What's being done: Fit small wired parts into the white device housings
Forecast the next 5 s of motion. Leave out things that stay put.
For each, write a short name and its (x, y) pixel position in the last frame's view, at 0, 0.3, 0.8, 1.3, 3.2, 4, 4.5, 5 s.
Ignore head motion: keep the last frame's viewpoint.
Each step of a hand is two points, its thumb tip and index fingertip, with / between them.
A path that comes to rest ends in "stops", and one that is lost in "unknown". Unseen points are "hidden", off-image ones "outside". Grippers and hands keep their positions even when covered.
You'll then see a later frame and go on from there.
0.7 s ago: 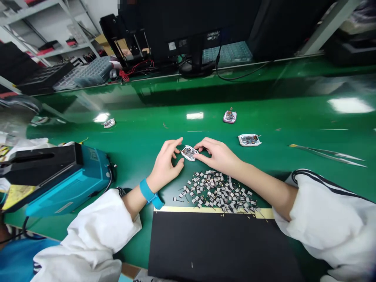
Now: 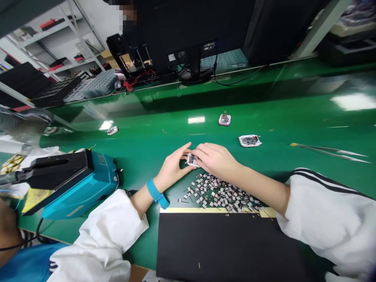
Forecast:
white device housing: (192, 160) (194, 162) (192, 162) (192, 161) (181, 167) (153, 127) (149, 129) (149, 129)
white device housing: (224, 120) (224, 120) (224, 120) (224, 120) (224, 120) (192, 125) (178, 158) (180, 156)
left hand: (197, 167)/(193, 143) (198, 170)/(194, 143) (196, 168)/(192, 147) (197, 169)/(190, 148) (198, 171)/(193, 150) (164, 129)/(163, 120) (190, 185)/(198, 188) (185, 175)/(186, 175)
right hand: (195, 157)/(196, 156) (193, 157)/(197, 158) (196, 156)/(193, 157) (192, 155)/(192, 157) (187, 159)/(185, 160) (197, 128)/(194, 123) (187, 161)/(185, 152) (190, 151)/(187, 150)

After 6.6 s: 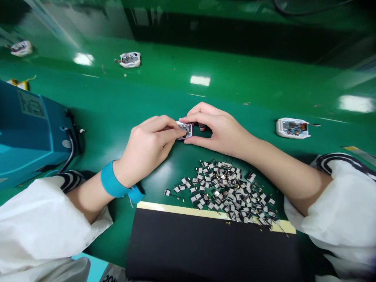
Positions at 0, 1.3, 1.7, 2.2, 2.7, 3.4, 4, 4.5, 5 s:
small black pressing tool: (202, 127) (203, 126) (202, 126) (203, 126) (203, 125) (203, 126) (212, 115) (201, 125) (195, 133)
left hand: (181, 134)/(186, 134) (182, 135)/(189, 133) (183, 134)/(189, 135) (184, 135)/(189, 134) (182, 134)/(187, 134) (183, 135)/(188, 134) (182, 136)/(188, 137) (182, 136)/(186, 138) (180, 135)/(180, 143)
right hand: (184, 142)/(178, 123) (185, 141)/(180, 125) (185, 141)/(180, 125) (185, 141)/(180, 126) (185, 141)/(181, 126) (186, 141)/(181, 125) (208, 115)/(202, 120) (195, 127)/(202, 132) (188, 134)/(201, 140)

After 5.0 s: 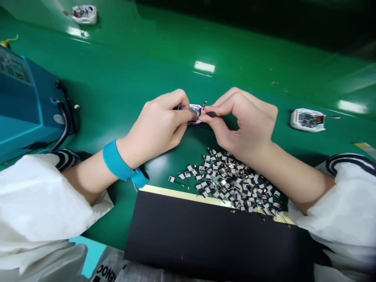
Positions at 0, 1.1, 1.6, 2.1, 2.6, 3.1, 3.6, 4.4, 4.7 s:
white device housing: (194, 114) (194, 115) (193, 119) (197, 124) (198, 127) (197, 123) stops
small black pressing tool: (210, 114) (224, 107) hidden hidden hidden hidden hidden hidden hidden
left hand: (190, 117)/(187, 127) (191, 129)/(197, 98) (186, 130)/(200, 82) (192, 135)/(203, 88) (195, 139)/(195, 104) (197, 137)/(192, 103) (196, 135)/(189, 110) (196, 135)/(187, 107) (195, 136)/(188, 107)
right hand: (203, 113)/(214, 124) (214, 110)/(214, 112) (199, 122)/(198, 118) (201, 118)/(199, 120) (200, 117)/(191, 122) (199, 110)/(195, 117) (193, 112)/(198, 119) (193, 114)/(199, 118) (194, 116)/(197, 122)

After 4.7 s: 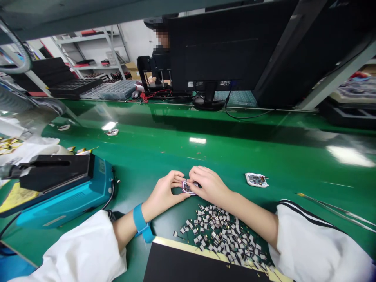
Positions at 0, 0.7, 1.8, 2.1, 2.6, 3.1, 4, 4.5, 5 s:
white device housing: (189, 186) (190, 186) (188, 190) (188, 190) (192, 189) (177, 145) (171, 146) stops
white device housing: (257, 180) (257, 180) (257, 180) (257, 180) (257, 180) (247, 174) (192, 173) stops
left hand: (190, 196)/(184, 178) (190, 194)/(184, 177) (189, 195)/(185, 178) (189, 196)/(185, 178) (191, 192)/(186, 178) (180, 151)/(181, 143) (195, 197)/(198, 197) (181, 183)/(183, 184) (179, 189)/(185, 185)
right hand: (188, 182)/(191, 186) (193, 183)/(189, 185) (186, 181)/(189, 182) (187, 183)/(189, 182) (190, 182)/(185, 180) (244, 183)/(238, 173) (192, 175)/(189, 167) (197, 169)/(193, 170) (197, 169)/(193, 171)

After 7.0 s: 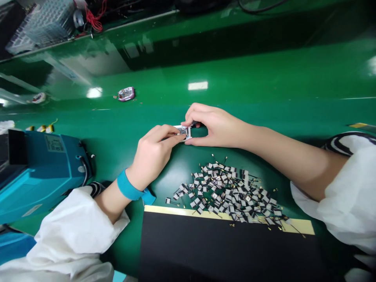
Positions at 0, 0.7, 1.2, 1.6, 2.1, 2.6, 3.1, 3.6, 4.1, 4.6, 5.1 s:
white device housing: (183, 132) (183, 132) (182, 132) (179, 134) (179, 133) (178, 134) (180, 134) (185, 139) (183, 142) (180, 139) (181, 144)
small black pressing tool: hidden hidden (204, 115) (198, 123) (192, 129) (184, 132) (189, 128) hidden hidden hidden hidden
left hand: (180, 139)/(186, 137) (178, 138)/(185, 137) (179, 140)/(187, 136) (179, 140)/(186, 137) (180, 140)/(186, 137) (180, 139)/(184, 138) (178, 142)/(184, 138) (172, 144)/(172, 118) (185, 150)/(176, 111) (186, 150)/(178, 115) (187, 154)/(179, 115)
right hand: (187, 142)/(186, 131) (187, 142)/(186, 131) (200, 118)/(189, 114) (187, 129)/(197, 129) (183, 134)/(193, 136) (178, 133)/(193, 139) (172, 134)/(194, 132) (188, 132)/(191, 130) (184, 141)/(190, 141) (182, 135)/(187, 136) (177, 138)/(183, 141)

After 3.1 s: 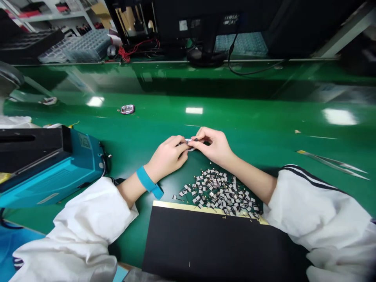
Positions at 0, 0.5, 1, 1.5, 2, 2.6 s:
left hand: (186, 151)/(190, 148) (181, 152)/(184, 132) (190, 158)/(188, 128) (191, 157)/(188, 131) stops
right hand: (187, 143)/(200, 143) (194, 144)/(196, 143) (191, 150)/(195, 151) (191, 145)/(193, 147) (188, 146)/(190, 150) (191, 144)/(190, 146)

